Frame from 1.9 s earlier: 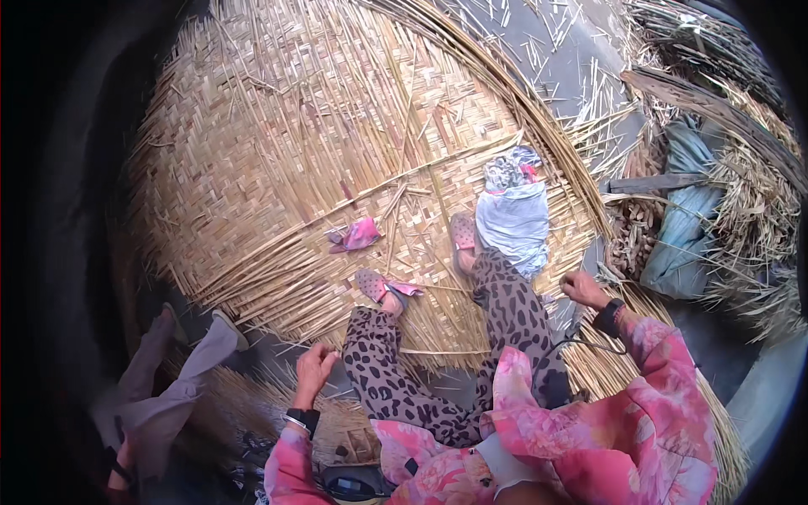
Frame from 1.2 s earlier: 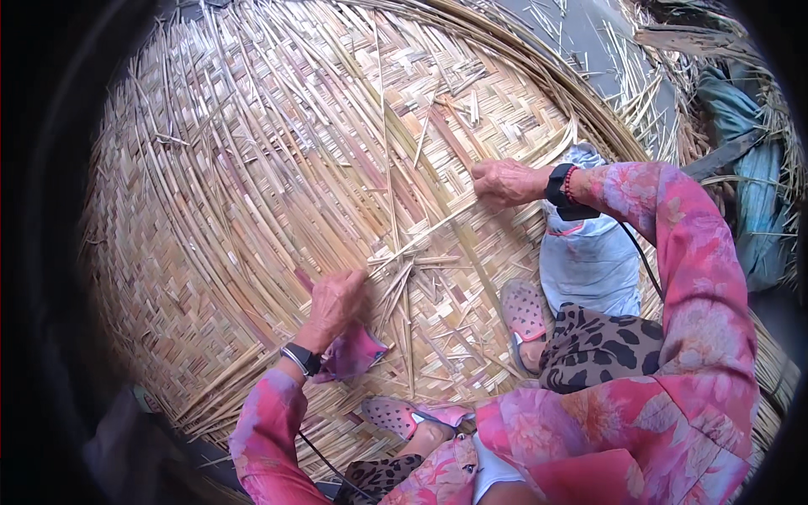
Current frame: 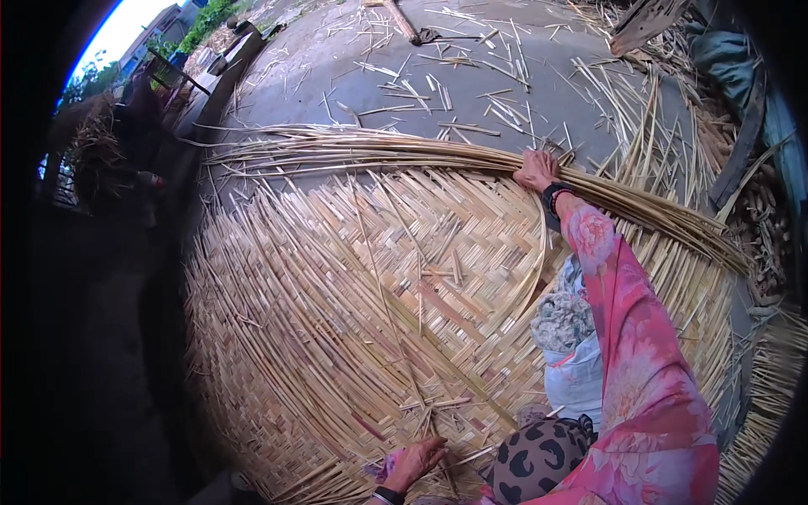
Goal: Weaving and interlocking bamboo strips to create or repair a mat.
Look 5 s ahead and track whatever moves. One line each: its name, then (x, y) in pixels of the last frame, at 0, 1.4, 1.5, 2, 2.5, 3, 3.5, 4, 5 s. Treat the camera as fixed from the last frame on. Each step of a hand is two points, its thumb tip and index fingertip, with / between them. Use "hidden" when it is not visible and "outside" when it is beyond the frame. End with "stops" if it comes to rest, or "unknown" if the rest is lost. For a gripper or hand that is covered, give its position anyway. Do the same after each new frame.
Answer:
bundle of long bamboo strips: (533, 168) (684, 102) (711, 138) (625, 216) stops
thin pale bamboo strip: (473, 457) (473, 457) (473, 457) (473, 457) (472, 413) hidden hidden hidden hidden
long flat yellowish bamboo strip: (436, 351) (436, 351) (436, 351) (436, 351) hidden hidden hidden hidden (401, 383)
left hand: (447, 452)/(444, 443) (422, 412)/(419, 406) (414, 401)/(408, 397) (424, 399)/(417, 393) (461, 426)/(459, 426) (435, 468)/(430, 471) (454, 432)/(449, 429) (463, 431)/(456, 429) (423, 410)/(432, 404)
right hand: (525, 170)/(527, 163) (673, 103)/(679, 100) (712, 143)/(716, 143) (586, 249)/(577, 223) (507, 367)/(509, 361) (490, 374)/(476, 377) (511, 372)/(497, 374) (506, 364)/(499, 363) (493, 399)/(472, 390)

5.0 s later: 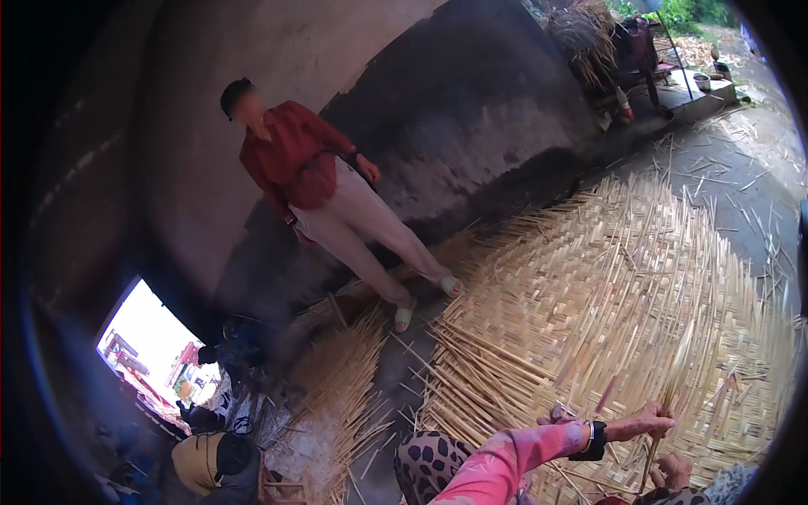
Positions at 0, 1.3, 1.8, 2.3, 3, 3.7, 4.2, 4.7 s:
long flat yellowish bamboo strip: (665, 401) (668, 369) (637, 296) (671, 349) (695, 461) stops
left hand: (674, 421)/(670, 429) (618, 294)/(629, 297) (564, 246)/(582, 236) (531, 351)/(537, 344) (513, 391)/(511, 395) (662, 400)/(661, 385) (666, 386)/(666, 397) (668, 399)/(674, 394)
right hand: (652, 482)/(661, 461) (715, 407)/(714, 398) unknown

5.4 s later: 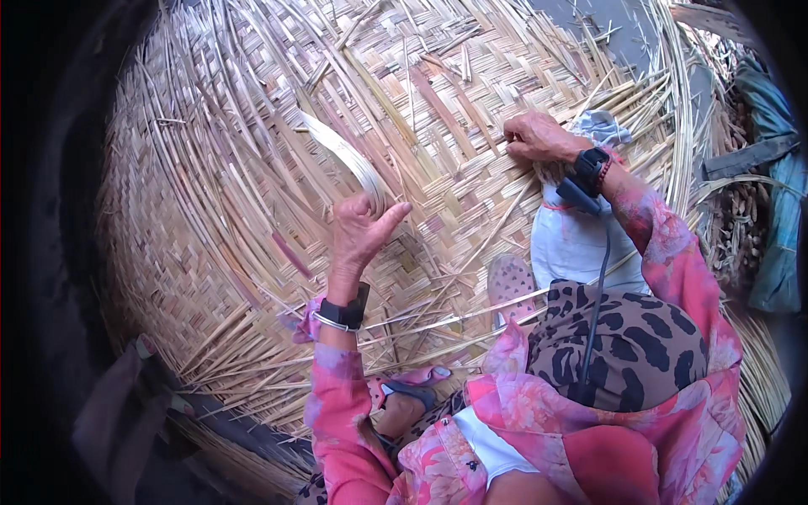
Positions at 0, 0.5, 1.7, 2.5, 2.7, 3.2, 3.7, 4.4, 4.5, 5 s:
bunch of bamboo weaving strips with split ends: (357, 167) (371, 151) (311, 177) (360, 148) (363, 140) (350, 132) (350, 134) (310, 188) (313, 191) (307, 187)
left hand: (392, 198)/(383, 201) (390, 172)/(399, 160) (351, 164)/(353, 161) (402, 162)/(400, 149) (404, 162)/(411, 150) (415, 169)/(417, 151) (411, 166)/(406, 145) (381, 190)/(390, 174) stops
right hand: (518, 142)/(520, 141) (524, 143)/(521, 139) (523, 153)/(524, 147) (470, 110)/(479, 109) (448, 117)/(459, 112) (405, 88)/(408, 85) (447, 167)/(438, 150) (456, 132)/(448, 127) (435, 115)/(427, 109) (515, 129)/(508, 129)

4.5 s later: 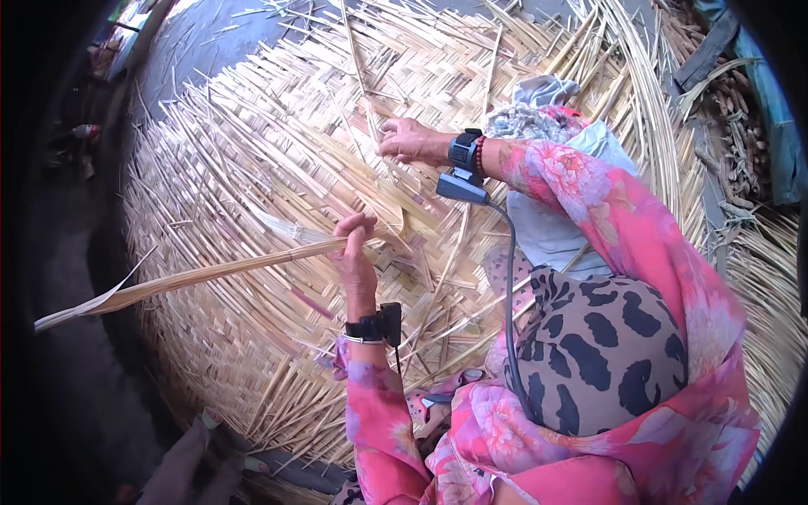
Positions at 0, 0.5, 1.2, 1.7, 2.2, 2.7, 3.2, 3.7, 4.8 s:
bunch of bamboo weaving strips with split ends: (300, 250) (296, 249) (297, 242) (296, 240) (297, 239) (296, 239) (326, 171) (340, 160) (328, 163)
left hand: (359, 230)/(361, 215) (356, 229)/(358, 215) (358, 222)/(360, 208) (357, 221)/(358, 208) (358, 219)/(358, 206) (357, 220)/(358, 207) (391, 208)/(382, 190) (390, 202)/(389, 207) (375, 198)/(369, 189)
right hand: (380, 149)/(375, 146) (452, 131)/(449, 133) (457, 148)/(458, 145) (458, 150)/(460, 147) (458, 148)/(461, 147) (458, 148)/(460, 147) (389, 166)/(388, 162) (499, 143)/(496, 138) (455, 151)/(438, 138)

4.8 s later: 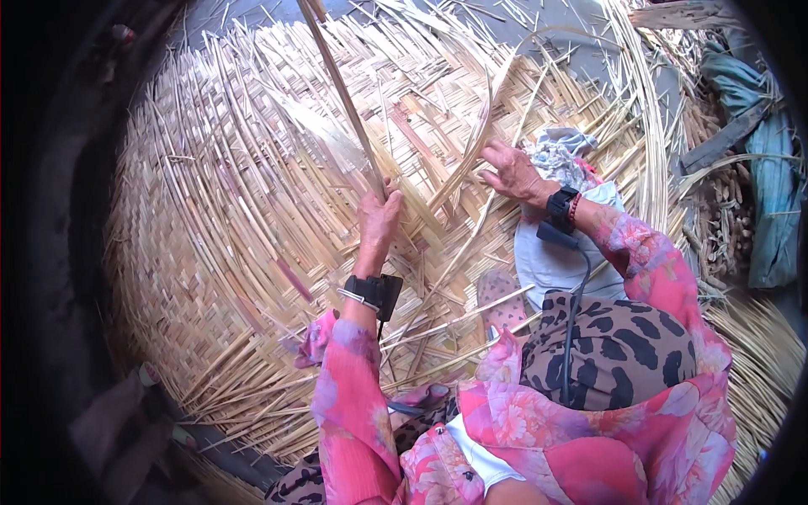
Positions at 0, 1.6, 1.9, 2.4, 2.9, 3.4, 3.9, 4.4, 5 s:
bunch of bamboo weaving strips with split ends: (364, 141) (408, 139) (337, 170) (392, 121) (400, 120) (374, 137) (366, 145) (341, 166) (319, 199)
left hand: (398, 190)/(393, 180) (419, 196)/(416, 203) (412, 195)/(410, 184) (413, 188)/(412, 185) (416, 183)/(415, 180) (411, 192)/(410, 189) (402, 192)/(407, 191) (409, 205)/(402, 193) (393, 204)/(392, 198)
right hand: (484, 170)/(473, 154) (413, 127)/(419, 121) (375, 150)/(367, 148) (711, 145)/(673, 130) unknown

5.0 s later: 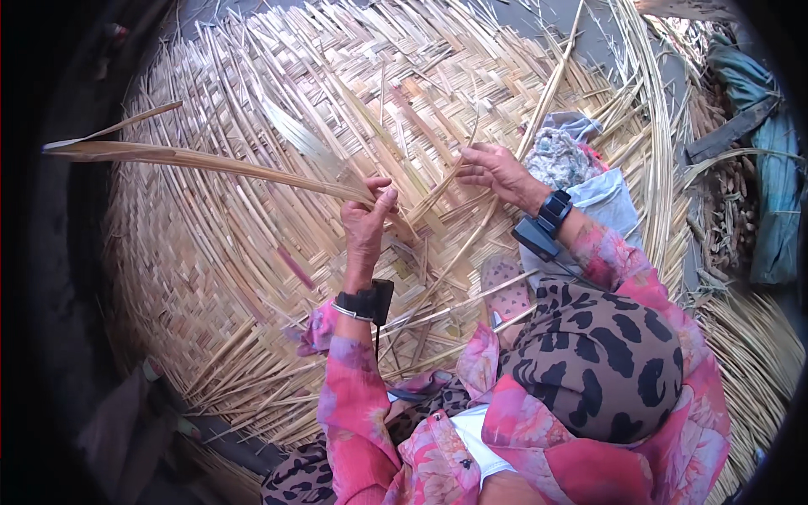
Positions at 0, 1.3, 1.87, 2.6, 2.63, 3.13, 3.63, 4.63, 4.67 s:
bunch of bamboo weaving strips with split ends: (316, 186) (325, 149) (299, 166) (391, 145) (390, 147) (375, 141) (323, 162) stops
left hand: (393, 189)/(392, 182) (375, 181)/(379, 166) (344, 184)/(355, 178) (417, 191)/(412, 190) (418, 190)/(412, 191) (402, 191)/(396, 190) (371, 173)/(384, 170) (361, 195)/(365, 194) (359, 194)/(364, 193)
right hand: (464, 164)/(462, 166) (416, 163)/(415, 157) (467, 149)/(461, 144) (426, 161)/(417, 152) (424, 159)/(417, 150) (413, 147)/(407, 143) (449, 172)/(439, 163) (450, 170)/(452, 164) (444, 166)/(446, 160)

